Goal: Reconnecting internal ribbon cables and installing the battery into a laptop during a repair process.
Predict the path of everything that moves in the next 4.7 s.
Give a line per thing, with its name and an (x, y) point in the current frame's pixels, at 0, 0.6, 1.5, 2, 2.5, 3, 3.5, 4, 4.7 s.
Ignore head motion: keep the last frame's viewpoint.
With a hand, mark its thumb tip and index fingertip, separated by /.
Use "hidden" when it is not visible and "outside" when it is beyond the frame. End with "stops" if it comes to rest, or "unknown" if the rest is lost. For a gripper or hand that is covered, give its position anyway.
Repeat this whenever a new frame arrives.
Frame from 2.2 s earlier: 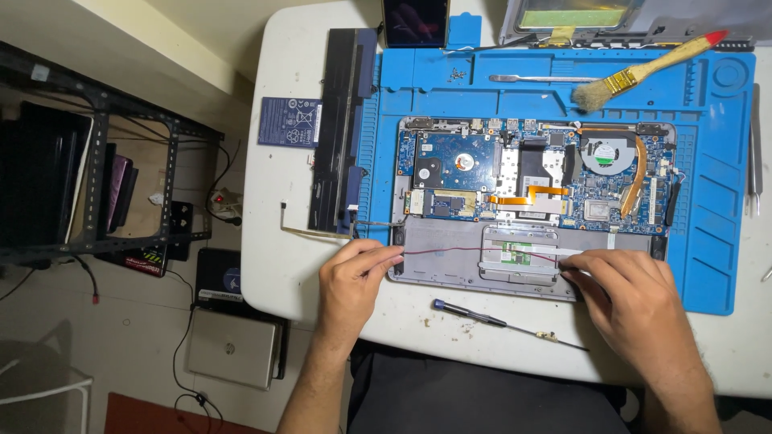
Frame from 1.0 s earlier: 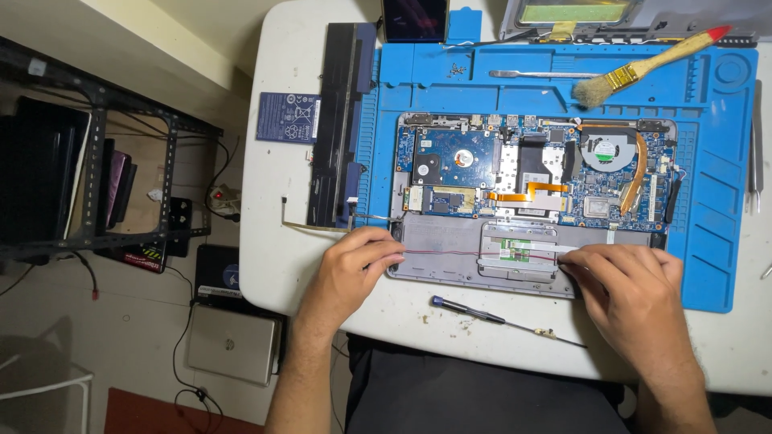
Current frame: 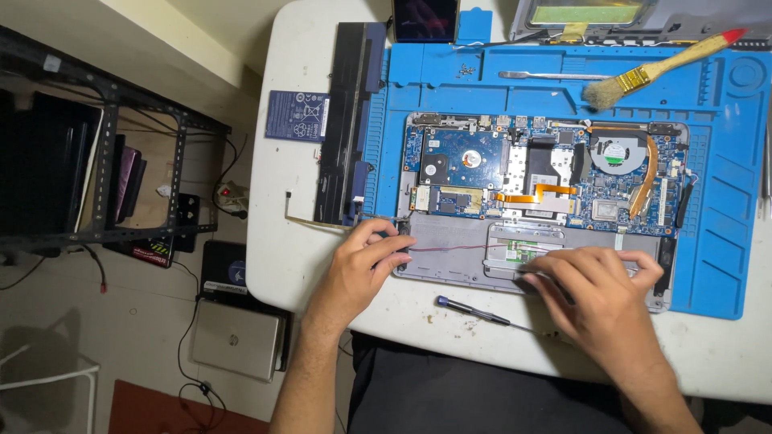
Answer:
thin red speaker wire: (509, 246) (493, 245) (530, 246) stops
small black speaker module: (403, 231) (403, 230) (402, 238) (402, 237) (404, 238) (405, 240) (404, 239) (403, 238) (414, 257)
left hand: (407, 260)/(414, 240) (408, 260)/(413, 240) (399, 256)/(401, 249) (404, 259)/(402, 249) (403, 256)/(400, 238) (403, 253)/(402, 235) (405, 254)/(403, 239) stops
right hand: (528, 277)/(531, 267) (474, 286)/(475, 281) (429, 255)/(421, 245) (430, 256)/(419, 249) (416, 262)/(419, 248) (417, 258)/(426, 248) (416, 258)/(419, 240) (414, 265)/(417, 233) (426, 274)/(433, 247)

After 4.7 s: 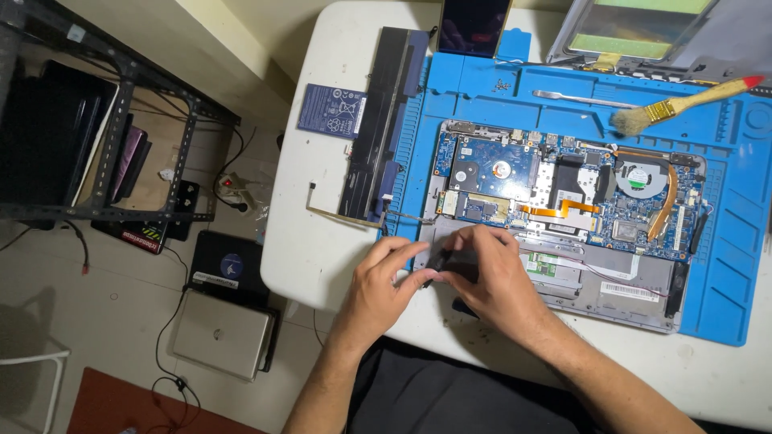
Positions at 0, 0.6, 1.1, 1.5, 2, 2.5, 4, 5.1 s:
thin red speaker wire: (551, 262) (557, 251) (555, 255) (555, 255) (555, 254) (556, 257) (592, 270) (559, 258)
small black speaker module: (435, 259) (436, 255) (427, 248) (425, 247) (427, 245) (425, 243) (429, 238) (429, 236)
grey branched cable with connectors: (363, 223) (363, 223) (363, 223) (363, 223) (363, 223) (364, 225) (388, 171) (382, 192)
left hand: (433, 270)/(427, 245) (426, 261)/(421, 264) (411, 258)/(412, 258) (410, 256)/(411, 259) (407, 258)/(409, 259) (410, 258)/(411, 258) (421, 243)/(405, 244) (433, 240)/(425, 221)
right hand: (444, 277)/(456, 250) (446, 250)/(457, 226) (443, 242)/(458, 208) (441, 239)/(456, 204) (445, 235)/(466, 195) (439, 232)/(460, 194) (434, 201)/(438, 165) (451, 259)/(441, 241)

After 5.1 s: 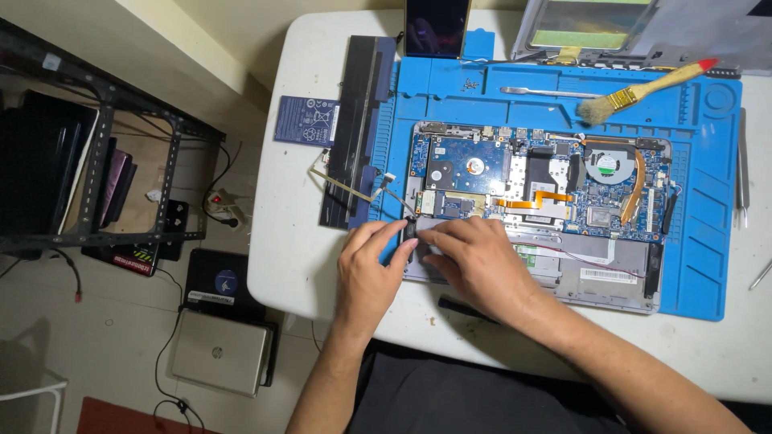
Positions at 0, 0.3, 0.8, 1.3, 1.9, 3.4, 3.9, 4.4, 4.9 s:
left hand: (414, 239)/(406, 221) (416, 242)/(406, 213) (414, 244)/(409, 213) (414, 241)/(410, 215) (410, 238)/(409, 220) (412, 246)/(413, 226) (412, 248)/(415, 230) (417, 245)/(418, 228) (497, 279)/(500, 263)
right hand: (434, 256)/(423, 239) (426, 267)/(422, 239) (430, 260)/(423, 245) (429, 248)/(425, 242) (422, 248)/(425, 243) (656, 235)/(656, 230) (654, 283)/(657, 250) (658, 273)/(664, 246) (690, 184)/(683, 170)

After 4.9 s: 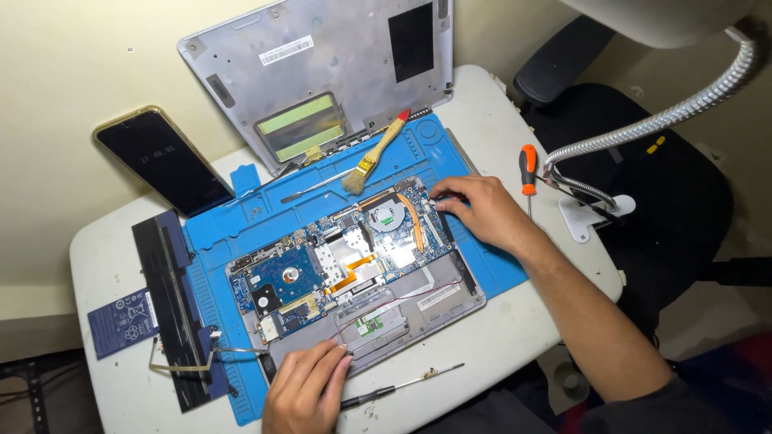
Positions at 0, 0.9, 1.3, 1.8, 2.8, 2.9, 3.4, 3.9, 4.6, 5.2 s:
left hand: (351, 363)/(345, 348) (352, 367)/(346, 355) (354, 368)/(345, 357) (354, 367)/(345, 356) (364, 370)/(347, 347) (366, 373)/(347, 348) (369, 374)/(349, 348) (363, 373)/(346, 351) (364, 373)/(348, 352) (425, 210)/(431, 208)
right hand: (439, 203)/(431, 195) (435, 208)/(428, 201) (435, 206)/(427, 197) (434, 207)/(433, 190) (434, 206)/(448, 196) (434, 207)/(449, 196) (432, 205)/(447, 198) (449, 228)/(443, 213) (448, 235)/(435, 219) (441, 244)/(435, 225)

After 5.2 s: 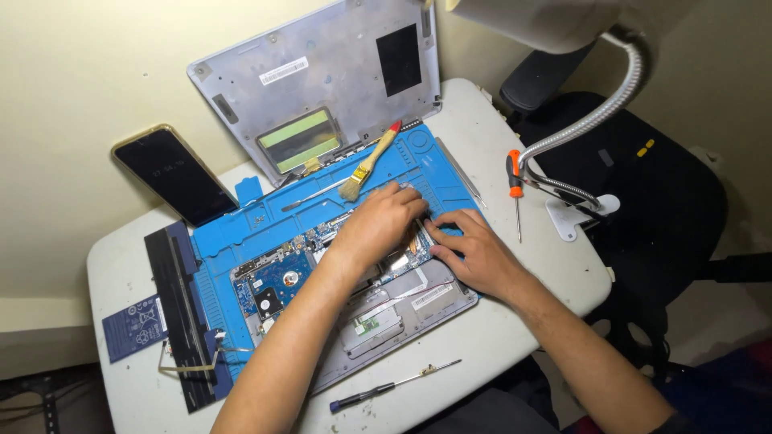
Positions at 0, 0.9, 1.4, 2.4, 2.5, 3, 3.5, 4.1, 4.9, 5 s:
black sleeved cable: (429, 227) (427, 229) (429, 226) (434, 235) (434, 236) (438, 244) (430, 234) stops
left hand: (414, 215)/(420, 213) (423, 210)/(423, 213) (422, 211)/(422, 213) (419, 235)/(424, 232) (421, 233)/(425, 233) (422, 244)/(428, 245) (331, 276)/(345, 254) (309, 367)/(310, 353) (372, 385)/(325, 347) (369, 389)/(324, 348)
right hand: (430, 247)/(425, 229) (428, 254)/(427, 232) (431, 253)/(431, 232) (442, 281)/(445, 247) (440, 290)/(445, 251) (450, 293)/(446, 266) (453, 298)/(440, 270) (394, 339)/(379, 307) (392, 350)/(378, 319) (393, 350)/(377, 322)

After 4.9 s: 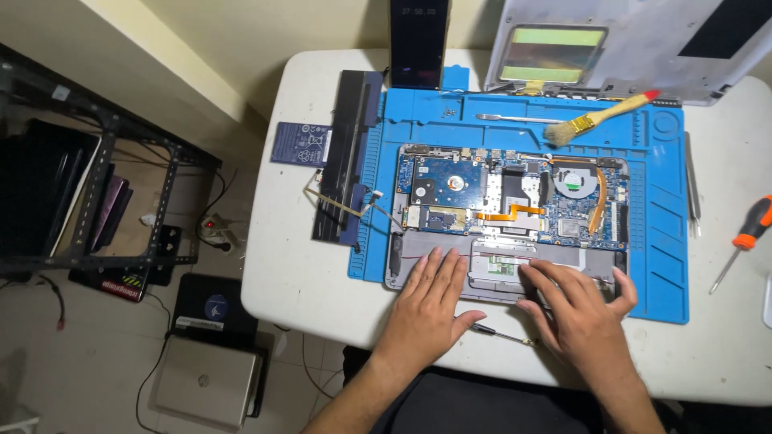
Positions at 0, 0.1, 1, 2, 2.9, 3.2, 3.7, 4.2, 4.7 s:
black and blue laptop battery: (345, 154) (345, 154) (345, 154) (345, 154) (345, 154) (349, 155) (338, 161) (241, 40) (363, 65)
thin red speaker wire: (501, 254) (501, 253) (470, 260) (511, 264) (509, 254) stops
left hand: (486, 318)/(465, 259) (480, 319)/(462, 260) (395, 266)/(401, 251) (428, 283)/(415, 246) (296, 151)/(274, 125) (272, 171)/(314, 119) (291, 171)/(309, 130) (205, 137)/(182, 72) (347, 162)/(303, 88)
right hand: (521, 301)/(526, 267) (521, 302)/(524, 269) (461, 308)/(473, 255) (428, 311)/(439, 258) (447, 318)/(434, 287) (465, 327)/(445, 302) (474, 318)/(457, 298) (483, 302)/(473, 270) (471, 283)/(560, 196)

